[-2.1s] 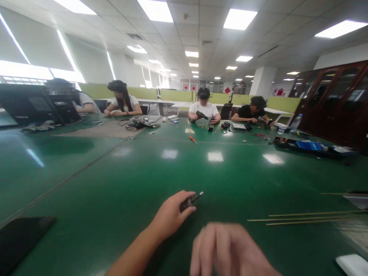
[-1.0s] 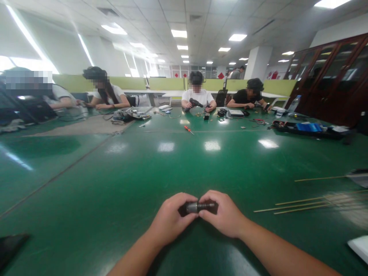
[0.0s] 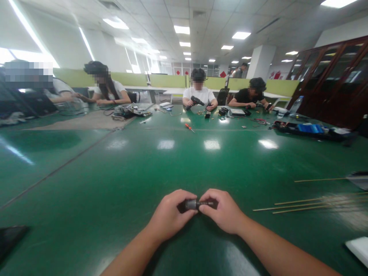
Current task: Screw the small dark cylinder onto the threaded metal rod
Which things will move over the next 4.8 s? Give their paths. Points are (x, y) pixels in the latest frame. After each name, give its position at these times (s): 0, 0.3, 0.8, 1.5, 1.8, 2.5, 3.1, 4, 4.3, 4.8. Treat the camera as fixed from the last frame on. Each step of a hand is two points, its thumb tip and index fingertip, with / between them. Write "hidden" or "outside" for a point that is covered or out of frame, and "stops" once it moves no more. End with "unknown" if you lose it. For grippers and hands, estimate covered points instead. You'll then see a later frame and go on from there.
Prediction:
threaded metal rod with gray cylindrical housing: (194, 204) (193, 204) (193, 204) (193, 203) (192, 202) (192, 202) (191, 200) (190, 199) stops
small dark cylinder: (201, 204) (200, 204) (200, 204) (201, 203) (201, 202) (202, 201) (203, 199) (205, 198) stops
left hand: (195, 210)/(196, 202) (194, 210)/(197, 202) (194, 209)/(197, 201) (193, 209)/(196, 200) (193, 208)/(195, 200) (193, 207)/(195, 199) (192, 206)/(193, 196) stops
right hand: (202, 208)/(201, 208) (202, 208)/(201, 207) (201, 208)/(201, 207) (201, 207)/(201, 207) (201, 206)/(202, 206) (202, 205)/(202, 204) (203, 202)/(203, 202) (203, 200)/(203, 200) stops

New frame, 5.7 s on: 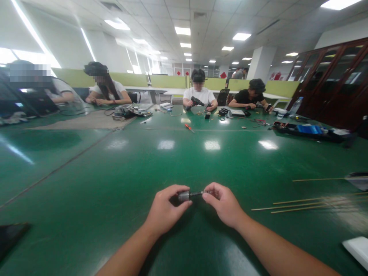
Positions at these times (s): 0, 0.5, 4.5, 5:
right hand: (203, 195)/(204, 197) (204, 194)/(205, 196) (203, 223)/(194, 210) (204, 224)/(193, 210)

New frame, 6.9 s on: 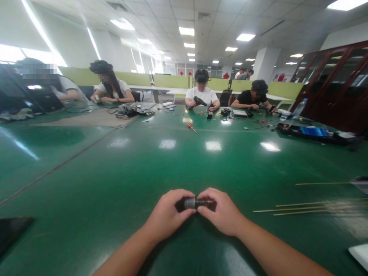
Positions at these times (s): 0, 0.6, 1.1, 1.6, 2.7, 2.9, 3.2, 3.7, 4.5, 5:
small dark cylinder: (200, 203) (200, 203) (200, 201) (200, 202) (202, 200) (202, 199) (203, 199) (204, 196) stops
left hand: (193, 210)/(194, 200) (193, 209)/(195, 200) (193, 209)/(195, 199) (193, 209)/(195, 199) (193, 206)/(193, 197) (192, 206)/(193, 196) (192, 205)/(193, 196) (191, 205)/(192, 194) stops
right hand: (201, 210)/(198, 203) (200, 207)/(198, 205) (201, 206)/(199, 205) (201, 207)/(199, 206) (201, 205)/(200, 204) (202, 202)/(200, 203) (203, 201)/(200, 202) (203, 200)/(201, 202) (204, 197)/(202, 198) (204, 196)/(202, 197)

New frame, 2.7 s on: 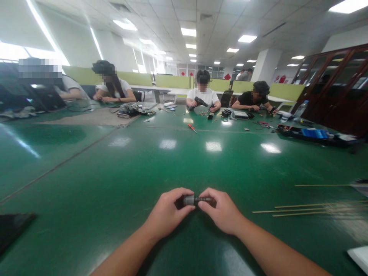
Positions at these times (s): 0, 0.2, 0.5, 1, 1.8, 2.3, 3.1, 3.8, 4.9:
small dark cylinder: (201, 199) (202, 199) (203, 199) (203, 196) (204, 195) (205, 194) (205, 193) (206, 192) (207, 190)
left hand: (192, 206)/(193, 197) (191, 205)/(193, 196) (191, 205)/(193, 195) (191, 204)/(192, 194) (190, 203)/(190, 193) (190, 203)/(190, 192) (189, 202)/(189, 192) stops
right hand: (201, 204)/(199, 203) (201, 202)/(200, 203) (202, 201)/(200, 202) (203, 200)/(201, 202) (204, 196)/(202, 198) (204, 196)/(202, 197) (204, 195)/(202, 195) (205, 194)/(203, 194) (206, 190)/(205, 191)

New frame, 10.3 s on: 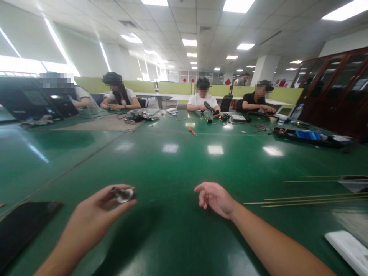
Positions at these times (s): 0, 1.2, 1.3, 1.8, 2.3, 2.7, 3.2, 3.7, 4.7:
threaded metal rod with gray cylindrical housing: (124, 195) (192, 192) stops
left hand: (136, 201)/(129, 191) (192, 196)/(193, 189) stops
right hand: (205, 187)/(197, 191) (200, 198)/(196, 190) stops

